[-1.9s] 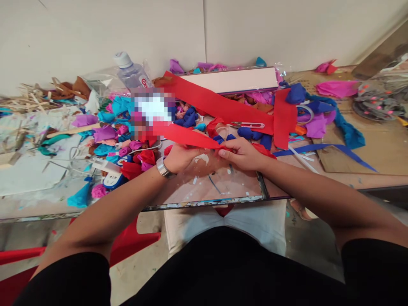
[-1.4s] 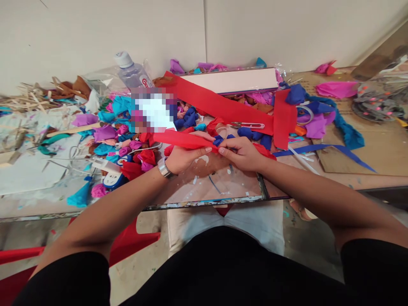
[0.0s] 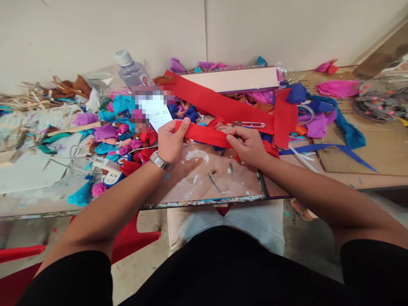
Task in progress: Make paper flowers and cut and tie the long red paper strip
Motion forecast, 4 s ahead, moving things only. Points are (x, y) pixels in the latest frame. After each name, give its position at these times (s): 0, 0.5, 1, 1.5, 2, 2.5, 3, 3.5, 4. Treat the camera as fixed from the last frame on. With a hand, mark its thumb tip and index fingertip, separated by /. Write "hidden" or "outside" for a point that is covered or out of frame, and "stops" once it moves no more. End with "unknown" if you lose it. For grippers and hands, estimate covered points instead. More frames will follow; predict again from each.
narrow red crepe paper strip: (215, 138) (215, 134) (215, 145) (213, 148) (213, 151) (213, 152) stops
left hand: (189, 118)/(189, 129) (188, 118)/(190, 129) (213, 148)/(213, 137) (214, 152)/(209, 156) (215, 158)/(213, 161) (215, 154)/(215, 156) (219, 158)/(216, 161) (217, 154)/(215, 162) (216, 159)/(213, 164)
right hand: (226, 136)/(227, 143) (223, 136)/(226, 146) (217, 149)/(220, 151) (217, 150)/(216, 150) (217, 151)/(215, 150) (216, 152)/(216, 151) (216, 154)/(215, 153) stops

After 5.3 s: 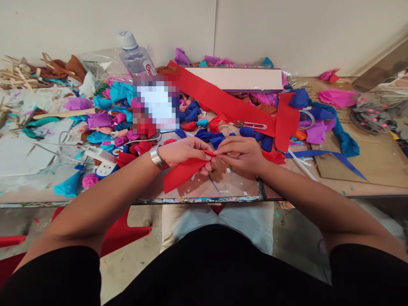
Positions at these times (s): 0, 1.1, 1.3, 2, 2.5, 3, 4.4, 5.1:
left hand: (216, 160)/(215, 163) (219, 159)/(215, 165) (217, 160)/(214, 166) (215, 154)/(206, 157) (216, 157)/(210, 159) (217, 158)/(211, 163) (216, 158)/(213, 161) (216, 149)/(211, 154)

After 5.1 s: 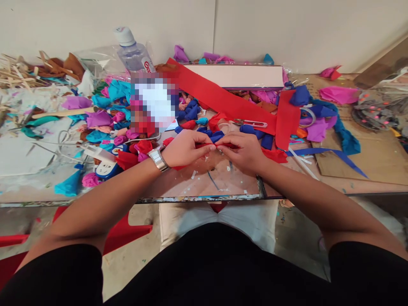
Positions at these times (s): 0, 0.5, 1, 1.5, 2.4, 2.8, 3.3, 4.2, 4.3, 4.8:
left hand: (216, 148)/(211, 153) (217, 147)/(213, 152) (218, 150)/(213, 157) (217, 155)/(210, 162) (220, 152)/(213, 159) (215, 149)/(212, 153) (217, 147)/(215, 149) (213, 150)/(212, 151) (212, 151)/(212, 151) (213, 150)/(210, 156)

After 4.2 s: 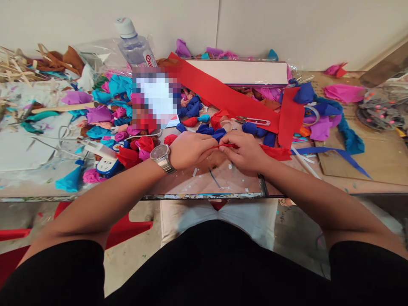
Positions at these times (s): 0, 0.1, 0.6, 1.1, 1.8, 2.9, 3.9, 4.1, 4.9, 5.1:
narrow red crepe paper strip: (218, 147) (218, 147) (217, 146) (217, 146) (218, 146) (217, 141) (217, 140) (218, 139) (216, 140) (216, 142)
left hand: (215, 148)/(214, 149) (214, 149)/(214, 149) (215, 148)/(212, 154) (215, 148)/(212, 155) (216, 151)/(212, 156) (221, 142)/(215, 146) (218, 145)/(217, 141) (217, 143)/(217, 140) (217, 132)/(217, 150) (219, 134)/(219, 150)
right hand: (220, 148)/(220, 150) (221, 148)/(220, 149) (217, 152)/(217, 148) (216, 153)/(214, 145) (219, 151)/(215, 147) (220, 145)/(220, 139) (222, 141)/(223, 141) (223, 140)/(225, 140) (224, 143)/(220, 141) (223, 145)/(221, 142)

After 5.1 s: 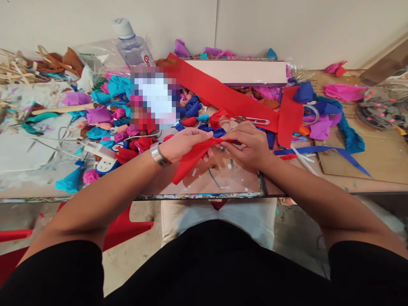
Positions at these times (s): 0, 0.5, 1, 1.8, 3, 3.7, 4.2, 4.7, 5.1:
left hand: (217, 133)/(218, 150) (217, 148)/(218, 142) (218, 145)/(216, 147) (215, 144)/(217, 142) (215, 149)/(212, 149) (219, 148)/(217, 156) stops

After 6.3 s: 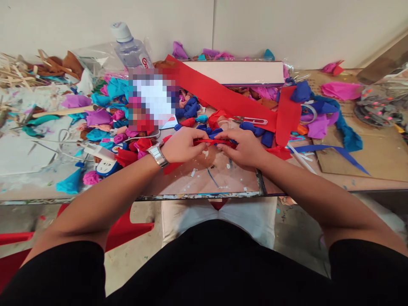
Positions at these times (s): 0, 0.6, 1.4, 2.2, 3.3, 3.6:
left hand: (204, 146)/(208, 148) (212, 149)/(209, 154) (215, 151)/(212, 155) (218, 151)/(215, 156) (218, 145)/(214, 151) (217, 143)/(214, 149)

